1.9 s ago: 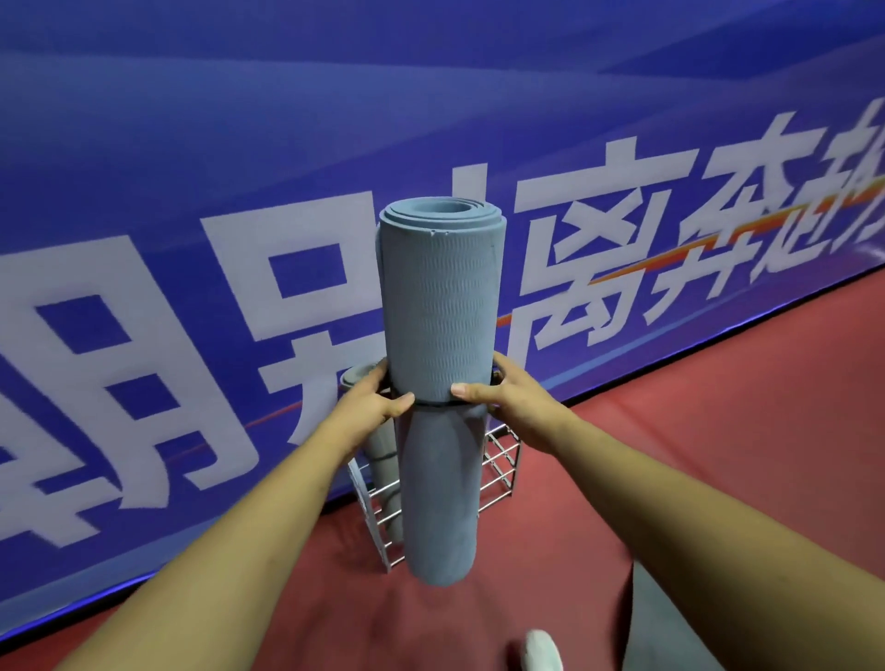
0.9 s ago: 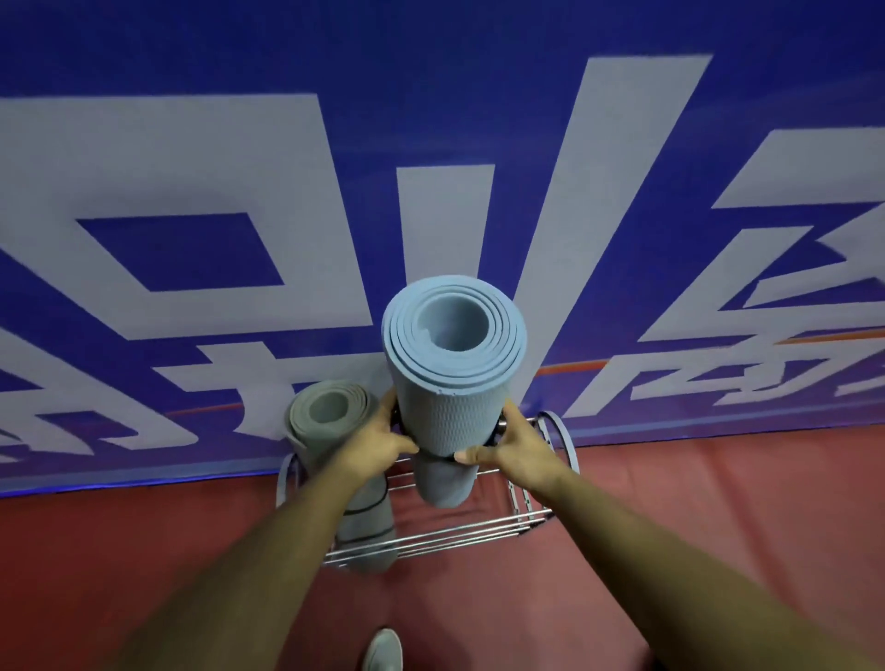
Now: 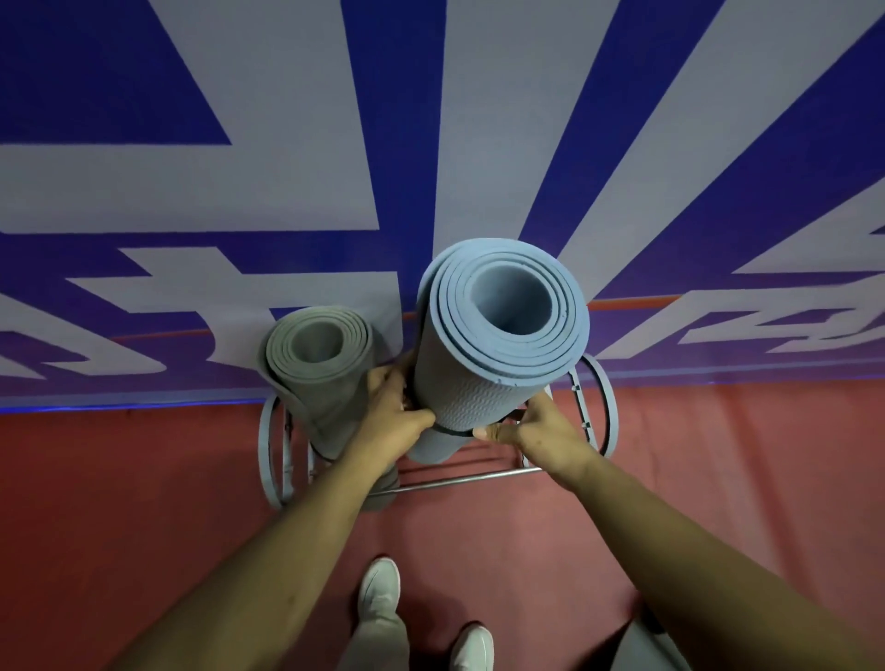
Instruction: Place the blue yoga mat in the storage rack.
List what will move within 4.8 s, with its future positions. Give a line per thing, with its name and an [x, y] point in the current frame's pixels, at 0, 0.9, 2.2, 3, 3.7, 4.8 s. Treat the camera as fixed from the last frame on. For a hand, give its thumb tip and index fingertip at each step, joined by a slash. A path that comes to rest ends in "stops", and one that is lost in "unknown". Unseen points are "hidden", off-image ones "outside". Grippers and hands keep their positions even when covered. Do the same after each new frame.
light blue rolled yoga mat: [477, 367] [434, 399] [439, 431] [441, 402] stops
left hand: [425, 418]/[419, 365] [406, 450]/[400, 410] [408, 443]/[403, 442] [427, 399]/[438, 408] outside unknown
right hand: [472, 435]/[488, 375] [441, 459]/[448, 401] [462, 476]/[470, 422] [549, 425]/[559, 406] outside unknown

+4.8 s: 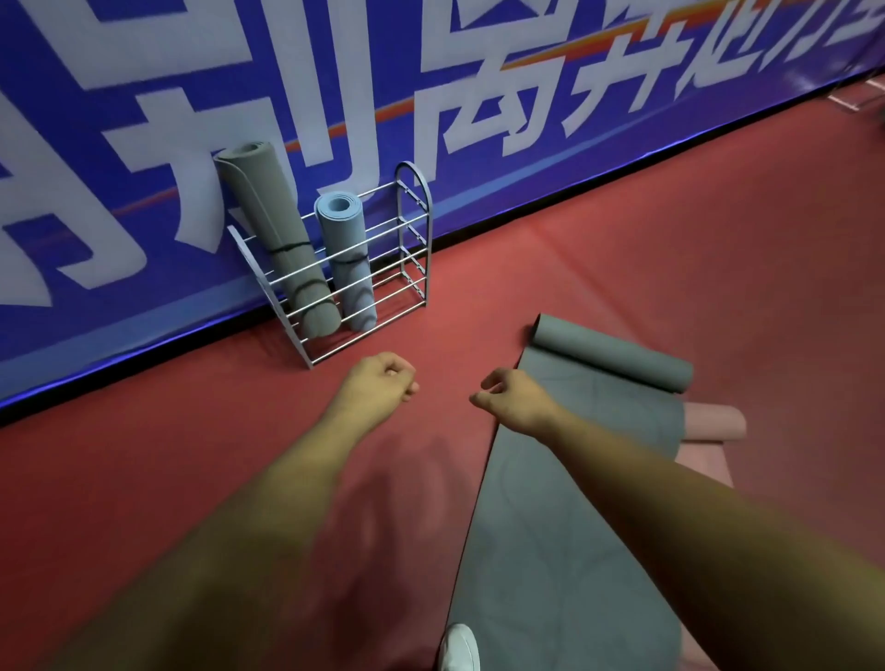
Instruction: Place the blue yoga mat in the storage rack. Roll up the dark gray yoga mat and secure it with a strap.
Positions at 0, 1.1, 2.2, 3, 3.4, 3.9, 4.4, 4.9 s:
dark gray yoga mat: [581, 498] [581, 498] [581, 498] [622, 642] outside outside outside outside
left hand: [402, 377]/[414, 379] outside outside outside outside outside outside outside
right hand: [472, 394]/[485, 388] outside outside outside outside outside outside outside

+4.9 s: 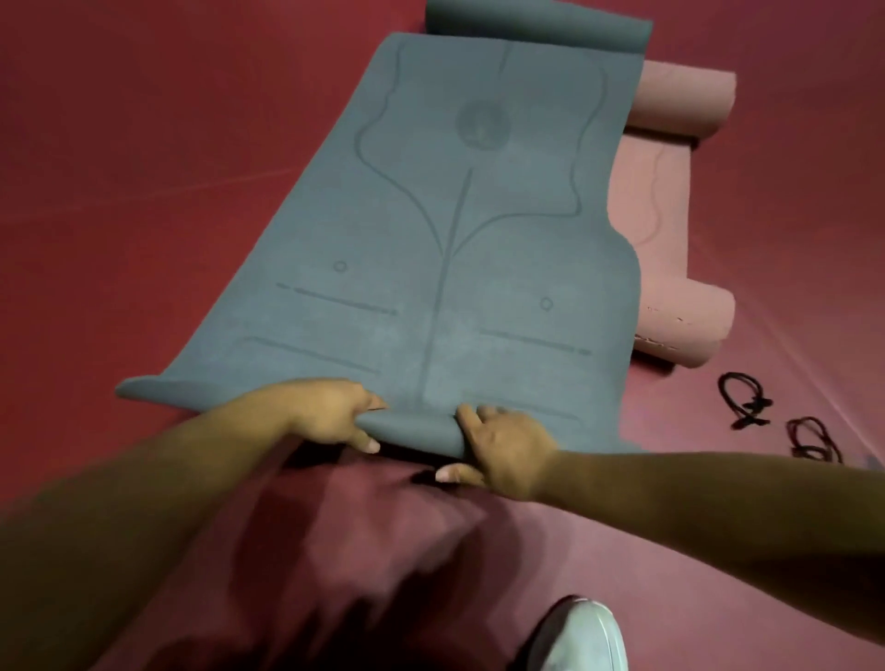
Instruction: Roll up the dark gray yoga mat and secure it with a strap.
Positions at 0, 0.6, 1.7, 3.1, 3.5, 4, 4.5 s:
dark gray yoga mat: [459, 214] [462, 220] [460, 250] [451, 285] [444, 297] [449, 286] [445, 289]
left hand: [378, 451]/[381, 429] [393, 423]/[380, 396] [353, 475]/[372, 435] [347, 504]/[370, 443] [341, 510]/[360, 455] [371, 474]/[384, 406] [372, 476]/[406, 397]
right hand: [433, 475]/[462, 424] [455, 423]/[478, 386] [459, 498]/[471, 456] [452, 513]/[448, 462] [438, 532]/[440, 463] [438, 472]/[441, 429] [436, 492]/[437, 431]

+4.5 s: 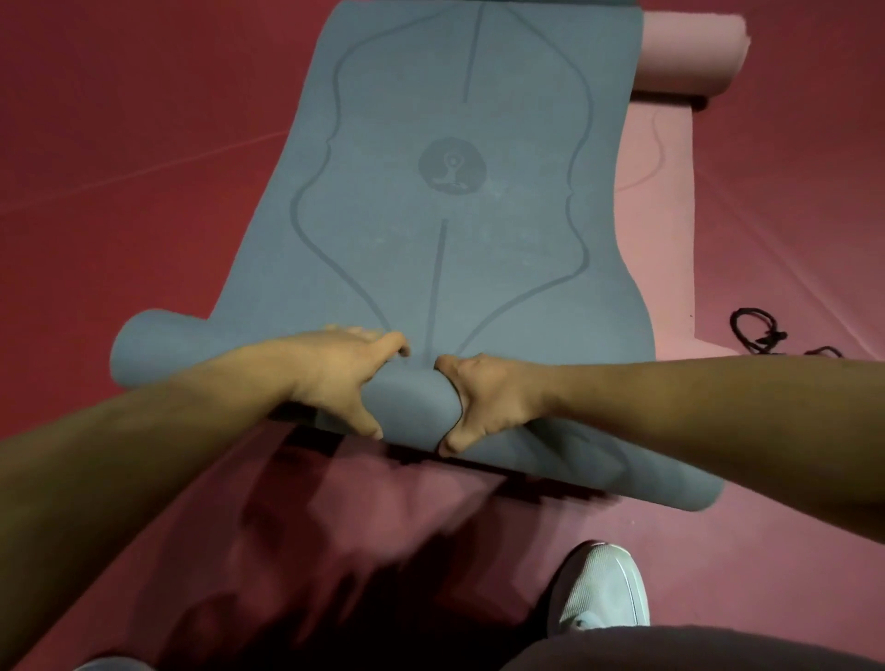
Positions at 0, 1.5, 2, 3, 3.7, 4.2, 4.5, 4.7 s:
dark gray yoga mat: [440, 249] [444, 235] [450, 231] [446, 243] [438, 251] [433, 272] stops
left hand: [376, 443]/[405, 361] [385, 421]/[416, 343] [386, 396]/[399, 302] [390, 417]/[411, 348] [377, 425]/[415, 351] [376, 444]/[416, 357] [386, 441]/[418, 357] [376, 435]/[412, 369]
right hand: [443, 454]/[440, 393] [460, 388]/[464, 336] [477, 402]/[478, 341] [481, 434]/[482, 370] [465, 451]/[452, 356] [470, 456]/[446, 390] [473, 438]/[447, 374] [471, 425]/[458, 361]

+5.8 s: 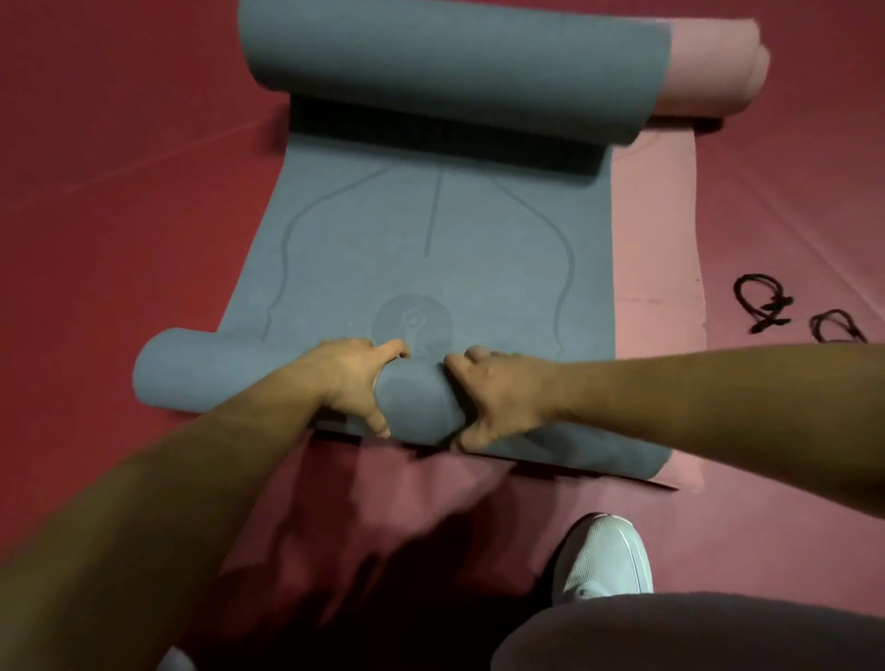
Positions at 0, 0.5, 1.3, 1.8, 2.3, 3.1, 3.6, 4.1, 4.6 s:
dark gray yoga mat: [431, 249] [426, 248] [436, 259] [437, 246] [440, 234] [445, 255] [452, 272] [452, 248] [452, 248]
left hand: [390, 439]/[407, 364] [352, 427]/[373, 325] [402, 435]/[400, 368] [408, 369]/[397, 328] [413, 377]/[404, 296] [391, 410]/[397, 340] [400, 381]/[390, 330] [407, 348]/[398, 285] [396, 376]/[397, 297]
right hand: [459, 450]/[452, 368] [488, 418]/[452, 345] [536, 404]/[514, 355] [523, 328]/[528, 327] [493, 391]/[486, 300] [516, 395]/[494, 342] [515, 360]/[512, 308] [501, 371]/[516, 294] [515, 366]/[511, 301]

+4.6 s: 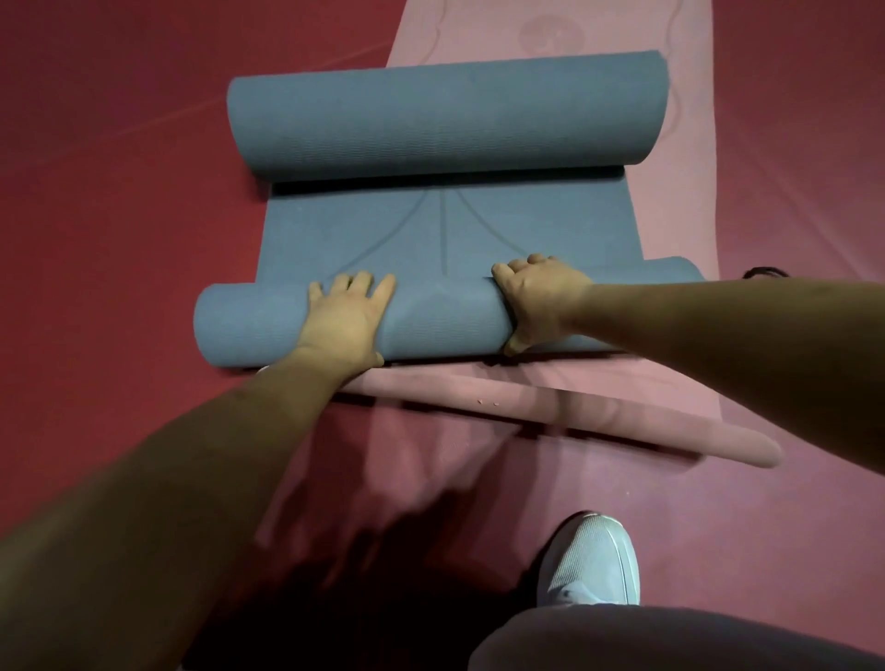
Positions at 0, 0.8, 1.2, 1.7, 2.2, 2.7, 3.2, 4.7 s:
dark gray yoga mat: [445, 232] [463, 285] [460, 263] [461, 265] [459, 291] [462, 273] [468, 267] [473, 268]
left hand: [383, 366]/[387, 283] [393, 349]/[394, 302] [411, 367]/[395, 277] [401, 364]/[380, 275] [392, 406]/[399, 311] [387, 394]/[391, 302] [397, 358]/[373, 270] [417, 384]/[415, 271]
right hand: [507, 360]/[506, 290] [526, 336]/[532, 290] [517, 299]/[515, 285] [502, 365]/[492, 265] [525, 374]/[504, 311] [519, 346]/[491, 254] [482, 330]/[498, 256] [501, 256]/[513, 222]

